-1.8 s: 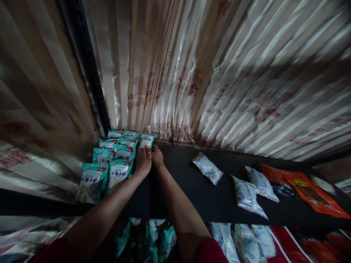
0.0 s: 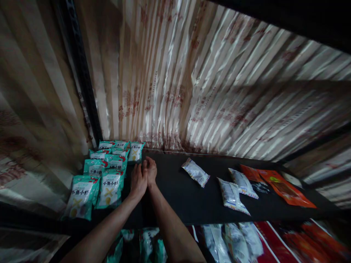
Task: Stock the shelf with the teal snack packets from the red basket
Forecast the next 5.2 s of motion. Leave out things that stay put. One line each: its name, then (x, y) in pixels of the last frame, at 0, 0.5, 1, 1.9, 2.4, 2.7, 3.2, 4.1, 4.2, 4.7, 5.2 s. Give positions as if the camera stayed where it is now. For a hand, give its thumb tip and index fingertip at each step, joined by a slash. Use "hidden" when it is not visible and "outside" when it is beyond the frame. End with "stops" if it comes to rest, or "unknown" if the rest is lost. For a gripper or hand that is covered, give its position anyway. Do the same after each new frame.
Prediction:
teal snack packet: hidden hidden (158, 251) (153, 250) (148, 254) (141, 257) (135, 260) outside outside outside outside
left hand: (144, 170)/(142, 165) (144, 243)/(148, 225) outside outside outside outside/(131, 262) outside/(119, 257) outside/(116, 260) outside/(119, 261) outside outside
right hand: (146, 162)/(146, 158) (150, 223)/(142, 211) outside (160, 262)/(160, 241) (155, 261)/(153, 253) outside outside outside outside outside outside

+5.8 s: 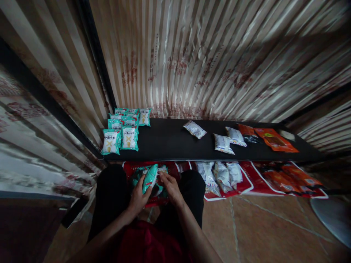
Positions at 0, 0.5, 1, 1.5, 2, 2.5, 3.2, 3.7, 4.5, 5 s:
teal snack packet: (150, 178) (149, 174) (149, 172) (150, 169) (150, 165) (152, 155) (152, 141) (151, 132) (149, 125) (146, 124)
left hand: (150, 186)/(147, 176) (148, 182)/(145, 174) (146, 177)/(145, 171) (146, 174)/(145, 169) (148, 166)/(146, 163) (150, 157)/(148, 155) (149, 156)/(147, 144) (150, 148)/(148, 136) (149, 140)/(148, 129) (148, 140)/(146, 129)
right hand: (160, 174)/(157, 175) (155, 178)/(157, 171) (155, 176)/(154, 174) (153, 177)/(154, 172) (154, 172)/(154, 167) (156, 159)/(154, 158) (155, 144)/(154, 145) (154, 136)/(152, 136) (151, 128)/(150, 128) (150, 127)/(149, 127)

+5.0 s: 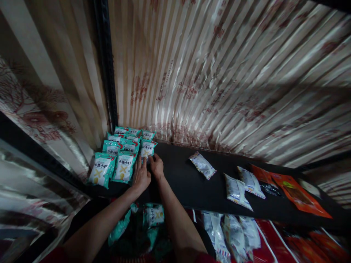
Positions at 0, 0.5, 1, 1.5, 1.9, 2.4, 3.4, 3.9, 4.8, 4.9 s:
teal snack packet: (154, 216) (154, 216) (154, 216) (154, 216) (154, 216) (154, 216) (154, 216) (152, 219) (148, 232) (149, 232)
left hand: (146, 172)/(146, 158) (145, 174)/(147, 159) (145, 175)/(147, 160) (149, 182)/(150, 169) (150, 205)/(153, 191) (147, 244)/(153, 227) unknown
right hand: (150, 156)/(150, 154) (149, 155)/(150, 150) (147, 155)/(149, 149) (152, 165)/(153, 161) (156, 188)/(153, 180) (155, 227)/(150, 216) (150, 230)/(150, 218) (151, 234)/(151, 218) (148, 244)/(152, 226) (149, 244)/(152, 226)

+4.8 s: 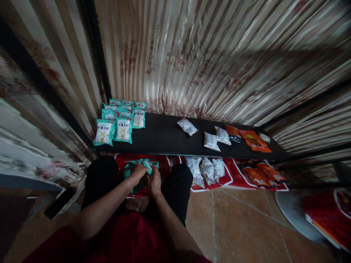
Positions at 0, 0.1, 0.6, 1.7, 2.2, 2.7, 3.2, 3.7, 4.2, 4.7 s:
teal snack packet: (149, 167) (149, 166) (146, 165) (144, 170) (143, 166) (144, 161) (145, 160) (143, 157) (143, 153) (142, 147)
left hand: (149, 170)/(147, 172) (149, 170)/(147, 172) (143, 168)/(145, 171) (142, 178)/(143, 166) (140, 172)/(140, 163) (139, 166)/(141, 160) (142, 161)/(142, 157) (143, 155)/(141, 154) (142, 152)/(141, 152) (139, 152)/(136, 148)
right hand: (149, 176)/(151, 166) (150, 175)/(151, 166) (147, 170)/(151, 166) (150, 164)/(152, 164) (152, 167)/(154, 163) (150, 168)/(150, 165) (149, 167)/(149, 163) (149, 162)/(148, 160) (148, 153)/(146, 153) (148, 148)/(146, 149)

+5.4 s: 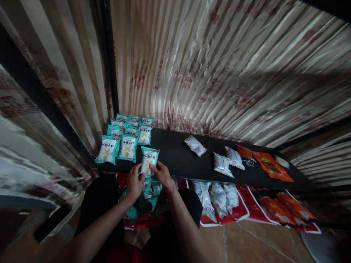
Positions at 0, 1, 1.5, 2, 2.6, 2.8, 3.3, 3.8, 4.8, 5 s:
teal snack packet: (149, 161) (149, 150) (147, 146) (145, 146) stops
left hand: (142, 174)/(142, 165) (146, 174)/(148, 159) (145, 170)/(146, 158) (143, 169)/(146, 157) (144, 169)/(146, 157) (144, 168)/(146, 157) (143, 168)/(145, 157) (143, 174)/(147, 163) (141, 199)/(145, 187) (140, 195)/(144, 184)
right hand: (151, 165)/(150, 163) (151, 154)/(151, 151) (148, 150)/(148, 147) (146, 148)/(147, 144) (145, 147)/(147, 142) (145, 146)/(148, 141) (145, 147)/(148, 142) (154, 155)/(154, 152) (150, 188)/(151, 181) (151, 184)/(151, 178)

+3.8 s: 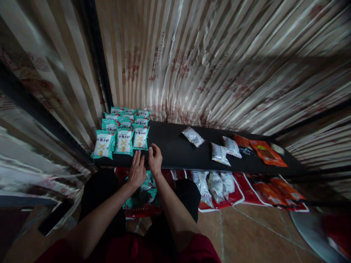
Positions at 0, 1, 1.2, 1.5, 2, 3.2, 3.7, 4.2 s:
teal snack packet: hidden hidden hidden hidden (143, 175) (147, 184) (144, 188) (144, 183)
left hand: (142, 167)/(145, 156) (140, 191)/(145, 179) (140, 187)/(144, 176) (139, 185)/(142, 175) (139, 184)/(141, 174) (145, 191)/(145, 181) (143, 194)/(142, 184) (142, 190)/(142, 182)
right hand: (151, 148)/(152, 145) (150, 180)/(150, 174) (150, 176)/(150, 170) (150, 175)/(149, 171) (150, 173)/(147, 173) (156, 176)/(152, 177) (152, 176)/(149, 174) (154, 175)/(152, 168)

